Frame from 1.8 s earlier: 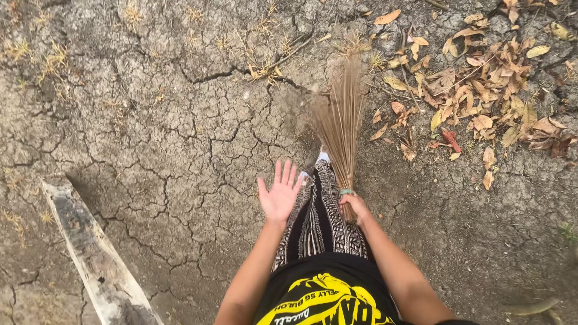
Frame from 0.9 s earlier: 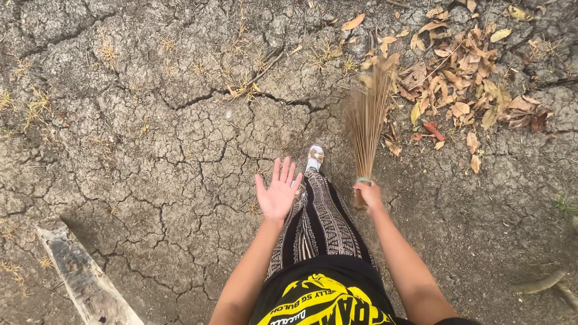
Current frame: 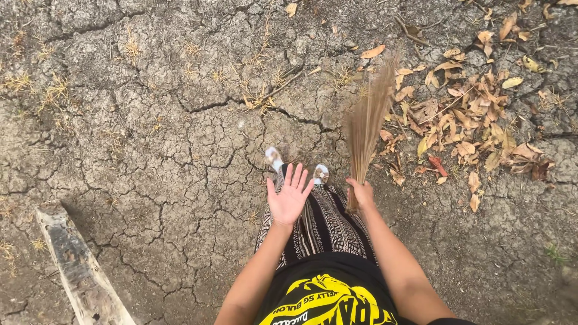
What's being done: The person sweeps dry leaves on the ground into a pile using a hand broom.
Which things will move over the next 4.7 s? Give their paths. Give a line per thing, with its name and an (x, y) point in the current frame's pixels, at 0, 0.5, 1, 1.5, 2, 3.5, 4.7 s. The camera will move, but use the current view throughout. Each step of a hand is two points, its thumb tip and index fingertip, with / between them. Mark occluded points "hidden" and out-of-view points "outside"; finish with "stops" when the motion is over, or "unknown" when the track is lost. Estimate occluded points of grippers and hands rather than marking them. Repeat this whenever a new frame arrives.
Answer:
brown stick hand broom: (363, 140) (258, 116) (289, 114) (248, 107) (270, 91) (252, 19) outside
left hand: (267, 177)/(291, 164) (222, 151)/(242, 133) (179, 129)/(202, 112) (188, 116)/(210, 99) (178, 108)/(201, 93) outside outside
right hand: (347, 180)/(349, 182) (279, 171)/(278, 171) (283, 151)/(284, 154) (257, 157)/(261, 151) (256, 143)/(260, 141) (261, 65)/(263, 67) outside

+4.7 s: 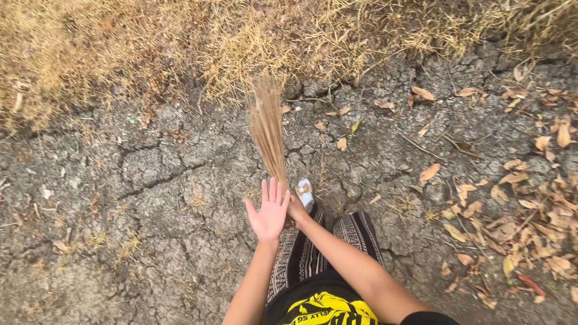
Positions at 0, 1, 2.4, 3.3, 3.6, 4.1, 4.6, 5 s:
brown stick hand broom: (272, 149) (272, 139) (403, 139) (459, 137) (386, 160) (436, 159) (343, 169) (385, 145)
left hand: (244, 198)/(264, 180) (255, 149)/(279, 138) (330, 116)/(355, 112) (399, 108)/(423, 110) (410, 101)/(433, 102) (401, 100)/(425, 102) (345, 110)/(369, 105) (340, 120)/(363, 117)
right hand: (281, 197)/(281, 194) (277, 184)/(276, 193) (343, 176)/(346, 175) (396, 170)/(403, 168) (382, 194)/(380, 196) (389, 189)/(391, 190) (347, 190)/(346, 192) (349, 178)/(352, 176)

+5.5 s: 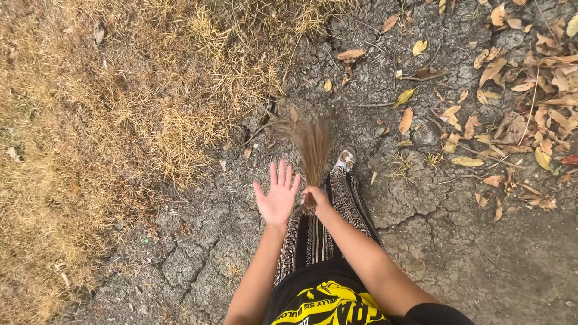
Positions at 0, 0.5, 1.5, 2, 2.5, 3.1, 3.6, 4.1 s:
brown stick hand broom: (312, 162) (293, 151) (381, 113) (357, 102) (414, 42) (424, 65) (417, 31) (464, 11)
left hand: (253, 181)/(272, 161) (247, 182)/(266, 161) (293, 133)/(319, 119) (316, 76)/(346, 65) (314, 32)/(345, 27) (337, 18)/(368, 17) outside outside
right hand: (304, 192)/(305, 192) (294, 204)/(295, 200) (372, 140)/(372, 142) (358, 152)/(359, 150) (368, 100)/(373, 98) (395, 95)/(395, 100) (398, 83)/(397, 84) (435, 48)/(437, 51)

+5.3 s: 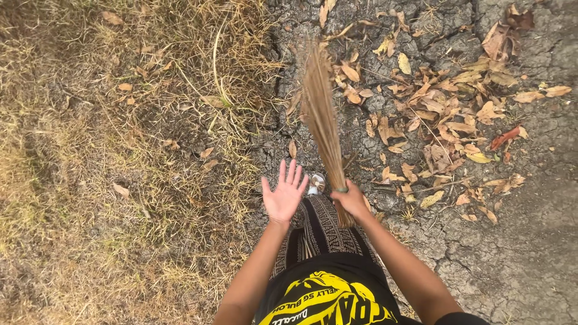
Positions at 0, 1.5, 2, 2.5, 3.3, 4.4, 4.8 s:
brown stick hand broom: (326, 137) (389, 220) (320, 223) (362, 165) (338, 147) (347, 201) (313, 202)
left hand: (261, 176)/(284, 159) (352, 146)/(369, 169) (359, 147)/(371, 171) (355, 144)/(367, 168) (350, 140)/(365, 162) (348, 149)/(362, 171) (336, 137)/(353, 157)
right hand: (333, 195)/(335, 185) (313, 258)/(320, 267) (282, 224)/(284, 226) (303, 234)/(322, 224) (290, 213)/(305, 204) (287, 255)/(307, 255) (277, 229)/(283, 229)

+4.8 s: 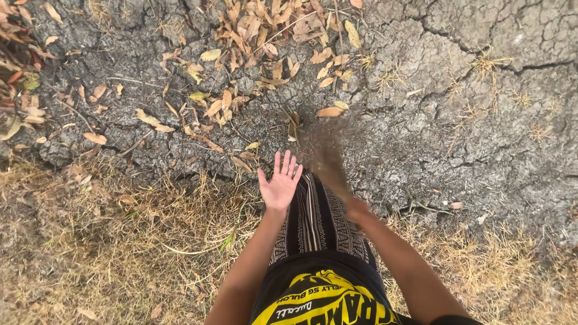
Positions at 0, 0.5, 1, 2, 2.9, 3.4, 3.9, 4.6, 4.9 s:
brown stick hand broom: (331, 172) (291, 140) (385, 179) (398, 140) (396, 100) (326, 92) (344, 46) (401, 33) (346, 78)
pile of dry leaves: (259, 32) (259, 32) (259, 32) (259, 32) (259, 32) (270, 1) outside outside outside
left hand: (257, 167)/(278, 151) (256, 167)/(278, 151) (295, 152)/(321, 144) (298, 149)/(324, 139) (331, 97)/(358, 90) (331, 83)/(358, 72) (313, 80)/(336, 64) (324, 70)/(348, 50) (291, 86)/(311, 65)
right hand: (351, 213)/(353, 206) (343, 207)/(339, 182) (367, 228)/(377, 226) (374, 200)/(395, 184) (404, 179)/(411, 157) (378, 145)/(371, 129) (404, 119)/(398, 94) (417, 117)/(430, 100) (358, 130)/(359, 116)

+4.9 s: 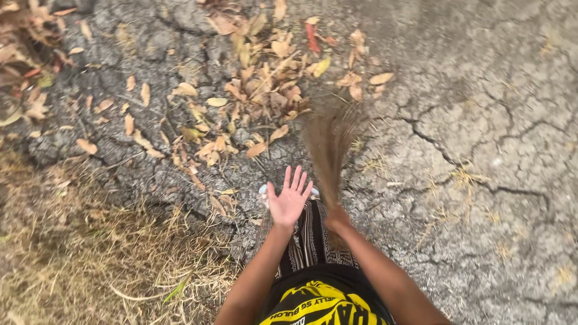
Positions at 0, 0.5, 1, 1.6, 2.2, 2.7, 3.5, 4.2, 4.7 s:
brown stick hand broom: (330, 167) (212, 146) (292, 174) (186, 169) (334, 144) (434, 162) (310, 106) (393, 152) (410, 106)
pile of dry leaves: (253, 81) (225, 75) (190, 94) (181, 101) (228, 84) (228, 84) (243, 62) (246, 69) (246, 69)
left hand: (266, 181)/(289, 165) (218, 183)/(239, 164) (196, 183)/(215, 165) (193, 188)/(212, 169) (247, 165)/(273, 156) (301, 143)/(328, 142) (320, 109)/(346, 101) (356, 114)/(384, 114) (314, 116)/(341, 108)
right hand: (329, 219)/(334, 204) (276, 205)/(270, 179) (296, 232)/(300, 223) (261, 222)/(256, 196) (323, 219)/(338, 207) (399, 215)/(418, 211) (389, 186)/(380, 159) (419, 223)/(421, 209) (418, 179)/(433, 160)

